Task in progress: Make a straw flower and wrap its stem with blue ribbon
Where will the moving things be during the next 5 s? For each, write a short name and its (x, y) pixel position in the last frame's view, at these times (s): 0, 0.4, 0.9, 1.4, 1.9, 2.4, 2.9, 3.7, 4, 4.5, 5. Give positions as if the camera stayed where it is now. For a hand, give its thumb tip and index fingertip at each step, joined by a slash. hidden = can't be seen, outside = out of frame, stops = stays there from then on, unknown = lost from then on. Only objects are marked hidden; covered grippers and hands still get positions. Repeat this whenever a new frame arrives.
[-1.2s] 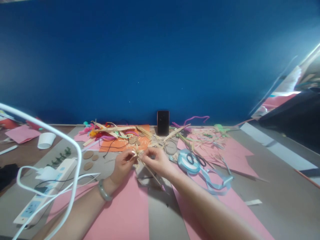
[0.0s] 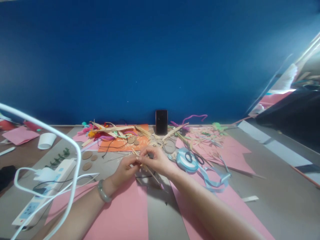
straw flower on a thin stem: (141, 162) (141, 162) (138, 159) (137, 157) (137, 156) (139, 158) (139, 159) (143, 164) (143, 164) (140, 159) (139, 159)
left hand: (141, 164)/(142, 168) (140, 163)/(141, 166) (136, 157)/(136, 157) (136, 159)/(135, 158) (135, 155)/(134, 158) (138, 157)/(136, 159) (136, 155)/(134, 159) (141, 162)/(140, 171) (142, 163)/(141, 171) (137, 157)/(136, 161) (136, 155)/(134, 159)
right hand: (138, 158)/(142, 160) (139, 153)/(141, 157) (136, 158)/(141, 163) (133, 161)/(137, 168) (139, 152)/(142, 159) (141, 148)/(143, 154) (142, 151)/(145, 156) (142, 151)/(145, 157) (141, 152)/(144, 158) (152, 143)/(150, 144) (157, 141)/(157, 147)

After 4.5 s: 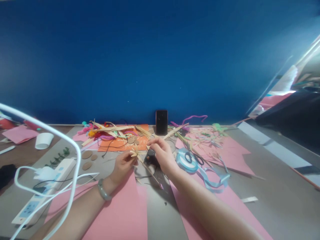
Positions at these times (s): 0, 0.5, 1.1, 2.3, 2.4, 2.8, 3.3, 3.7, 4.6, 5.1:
straw flower on a thin stem: (139, 159) (139, 159) (134, 153) (134, 152) (134, 151) (134, 149) (137, 152) (143, 163) (145, 165) (144, 162)
left hand: (137, 157)/(136, 161) (136, 155)/(134, 159) (131, 148)/(129, 150) (132, 150)/(130, 152) (132, 150)/(130, 152) (132, 150)/(130, 152) (133, 152)/(132, 155) (136, 159)/(138, 159) (139, 164)/(143, 161) (138, 161)/(139, 162)
right hand: (152, 143)/(150, 144) (157, 141)/(157, 147) (145, 148)/(148, 159) (142, 165)/(144, 167) (142, 165)/(144, 166) (143, 162)/(144, 165) (146, 159)/(145, 160) (150, 153)/(150, 155) (153, 161)/(150, 164) (145, 155)/(145, 153)

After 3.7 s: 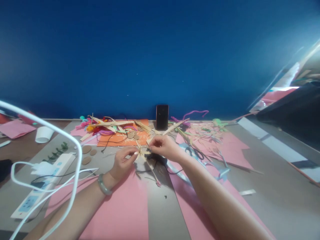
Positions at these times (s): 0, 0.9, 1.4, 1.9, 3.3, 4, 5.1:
straw flower on a thin stem: (144, 158) (146, 160) (145, 158) (145, 157) (145, 158) (140, 150) (137, 143)
left hand: (137, 154)/(138, 154) (139, 159)/(144, 156) (139, 156)/(140, 157) (139, 156)/(140, 157) (142, 158)/(142, 157) (138, 149)/(135, 152) (130, 141)/(126, 144)
right hand: (152, 148)/(151, 150) (154, 156)/(151, 159) (147, 150)/(146, 148) (146, 150)/(146, 153) (144, 151)/(148, 156) (151, 134)/(151, 142) (144, 148)/(146, 154)

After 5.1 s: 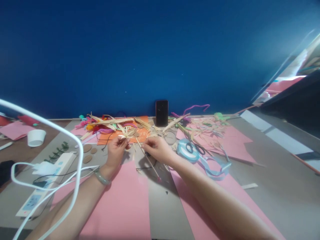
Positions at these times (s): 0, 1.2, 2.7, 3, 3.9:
right hand: (143, 145)/(146, 150) (138, 165)/(140, 165) (140, 151)/(136, 148) (138, 162)/(132, 161) (145, 151)/(139, 149)

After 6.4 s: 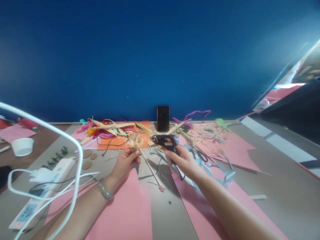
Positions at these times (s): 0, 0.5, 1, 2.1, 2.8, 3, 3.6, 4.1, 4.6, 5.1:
black hot glue gun: (166, 142) (158, 153) (156, 154) (156, 154) (157, 154) (156, 154) (156, 155) (156, 155) (162, 148) (166, 144)
right hand: (165, 151)/(163, 152) (157, 159)/(159, 164) (156, 159)/(161, 166) (155, 160)/(157, 164) (155, 160)/(158, 166) (155, 161)/(158, 166) (155, 160)/(160, 166) (155, 161)/(160, 166) (161, 154)/(165, 157) (174, 149)/(172, 148)

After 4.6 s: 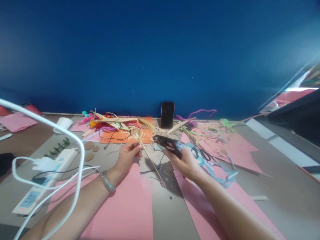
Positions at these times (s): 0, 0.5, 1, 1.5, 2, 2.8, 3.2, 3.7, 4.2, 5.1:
straw flower on a thin stem: (142, 144) (141, 143) (140, 142) (141, 141) (140, 143) (140, 148) (146, 152) stops
black hot glue gun: (168, 144) (170, 141) (162, 146) (164, 146) (163, 149) (162, 155) (162, 155) (162, 155) (162, 155) hidden
left hand: (142, 146)/(142, 148) (139, 144)/(139, 146) (139, 143)/(139, 145) (138, 142)/(137, 144) (139, 144)/(139, 145) (140, 145)/(141, 146) (146, 151)/(146, 152) (147, 151)/(148, 153) (147, 152)/(145, 154) (148, 153)/(148, 154)
right hand: (166, 150)/(169, 153) (178, 146)/(176, 145) (166, 152)/(169, 147) (171, 153)/(171, 148) (156, 150)/(153, 151) (150, 137)/(152, 140) (154, 140)/(156, 137) (151, 143)/(155, 141) (148, 148)/(149, 149) (148, 148)/(149, 151)

